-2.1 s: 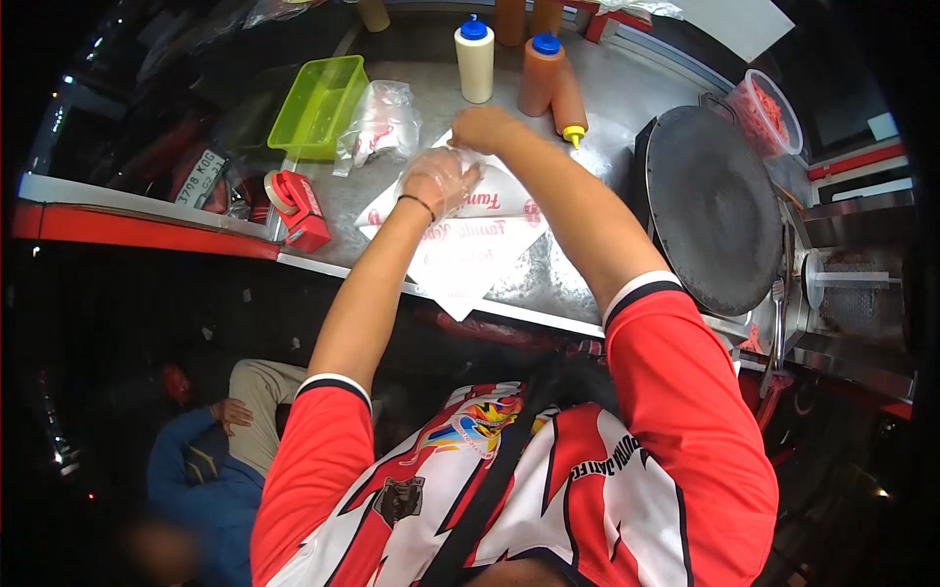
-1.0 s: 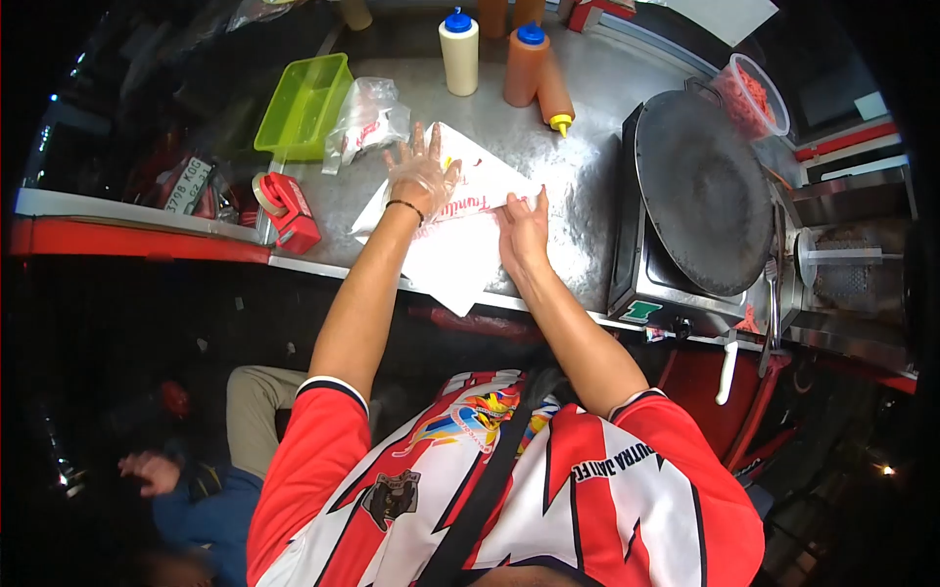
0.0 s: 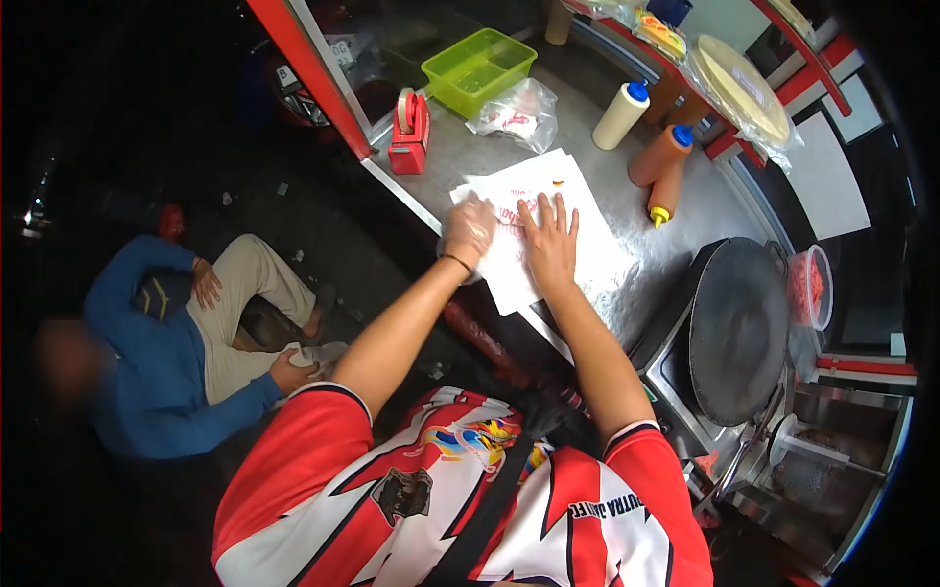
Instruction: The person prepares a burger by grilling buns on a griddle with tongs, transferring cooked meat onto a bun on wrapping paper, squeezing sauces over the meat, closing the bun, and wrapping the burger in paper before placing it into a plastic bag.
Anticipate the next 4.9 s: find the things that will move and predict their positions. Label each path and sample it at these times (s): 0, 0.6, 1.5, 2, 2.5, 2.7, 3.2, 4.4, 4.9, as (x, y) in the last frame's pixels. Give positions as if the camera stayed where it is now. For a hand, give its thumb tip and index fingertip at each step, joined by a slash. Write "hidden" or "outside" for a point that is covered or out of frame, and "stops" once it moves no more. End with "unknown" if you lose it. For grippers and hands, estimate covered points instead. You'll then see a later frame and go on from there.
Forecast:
burger in white printed wrapping paper: (514, 219) (540, 223) (526, 215) (530, 207) (523, 232) (525, 239) (418, 228) (351, 237) (383, 265)
left hand: (492, 211)/(482, 212) (545, 234)/(549, 199) (530, 223)/(536, 212) (537, 185)/(541, 171) (530, 233)/(539, 206) (537, 241)/(532, 220) (409, 224)/(422, 218) (349, 223)/(349, 216) (375, 251)/(374, 239)
right hand: (535, 230)/(524, 201) (577, 200)/(576, 190) (542, 196)/(543, 192) (542, 230)/(535, 211) (544, 257)/(553, 241) (567, 217)/(570, 227) (500, 171)/(502, 183) (370, 240)/(394, 239) (398, 259)/(420, 247)

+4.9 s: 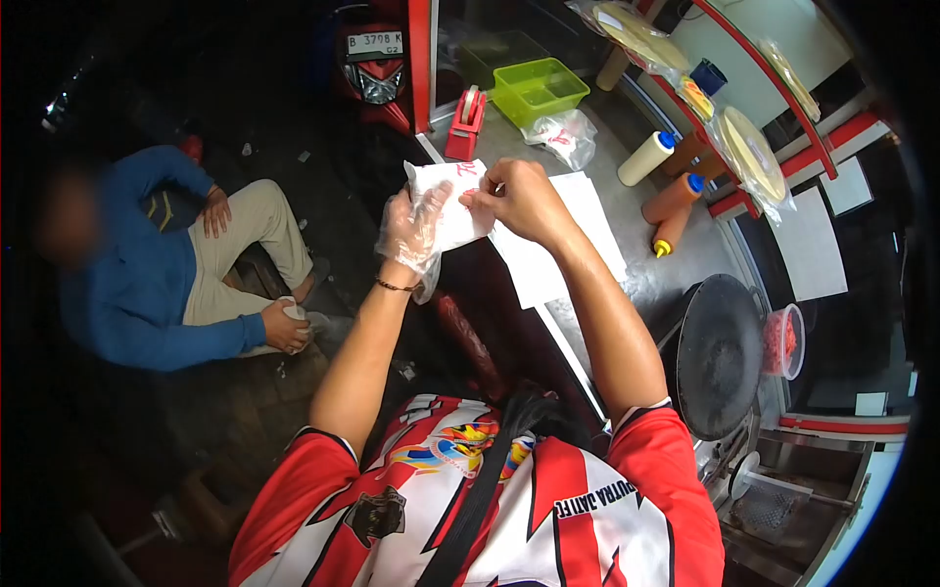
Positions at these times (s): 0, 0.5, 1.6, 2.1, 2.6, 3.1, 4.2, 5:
burger in white printed wrapping paper: (449, 203) (434, 214) (378, 193) (448, 209) (504, 219) (546, 236) (553, 235) (553, 235)
left hand: (450, 186)/(445, 182) (425, 207)/(434, 200) (368, 194)/(379, 178) (432, 201)/(456, 191) (499, 210)/(511, 199) (543, 227)/(541, 216) (491, 374)/(506, 359) (462, 310)/(462, 307)
right hand: (468, 199)/(487, 196) (463, 211)/(476, 216) (461, 160)/(471, 175) (464, 210)/(494, 216) (527, 216)/(536, 200) (586, 248)/(613, 241) (506, 332)/(507, 328) (524, 400)/(526, 378)

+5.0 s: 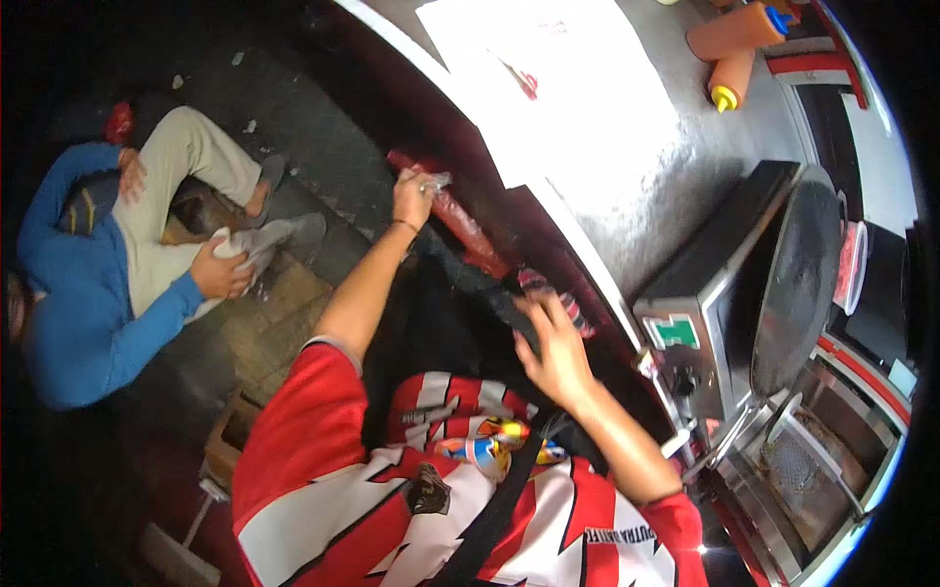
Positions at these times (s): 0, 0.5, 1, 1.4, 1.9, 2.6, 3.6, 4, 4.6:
translucent plastic carrier bag: hidden hidden hidden hidden hidden hidden (495, 470) (671, 424) (551, 73)
left hand: (430, 185)/(430, 181) (453, 188)/(450, 184) (456, 180)/(451, 177) (459, 212)/(449, 206) (440, 317)/(429, 304) (346, 289)/(345, 280) unknown
right hand: (522, 334)/(522, 301) (548, 359)/(552, 335) (535, 366)/(538, 343) (544, 377)/(547, 355) unknown

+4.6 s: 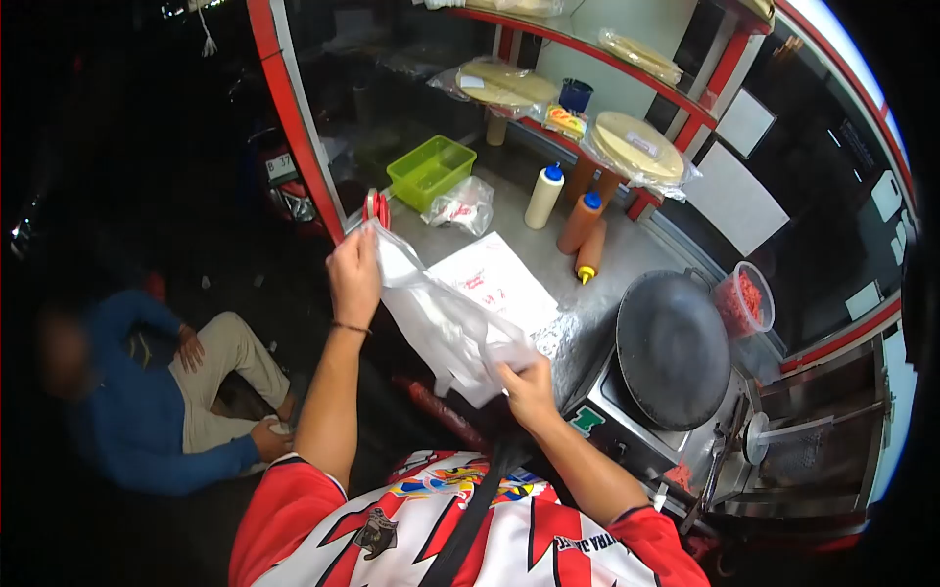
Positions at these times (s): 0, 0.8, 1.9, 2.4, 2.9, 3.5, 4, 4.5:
burger in white printed wrapping paper: (479, 292) (479, 292) (479, 292) (479, 292) (461, 304) (468, 288) (449, 225) (438, 223)
translucent plastic carrier bag: (448, 326) (539, 367) (450, 360) (433, 303) (436, 222) (447, 269) (439, 220) (432, 224)
left hand: (371, 228)/(372, 242) (481, 50)/(483, 60) (454, 380)/(444, 379) (409, 275)/(417, 252) (417, 238)/(409, 235) (420, 292)/(412, 292) (415, 194)/(411, 173) (425, 243)/(417, 222)
right hand: (487, 364)/(486, 357) (533, 422)/(557, 387) (456, 356)/(453, 355) (484, 304)/(492, 312) (462, 305)/(487, 286) (471, 268)/(477, 275) (491, 174)/(505, 152) (480, 219)/(475, 213)

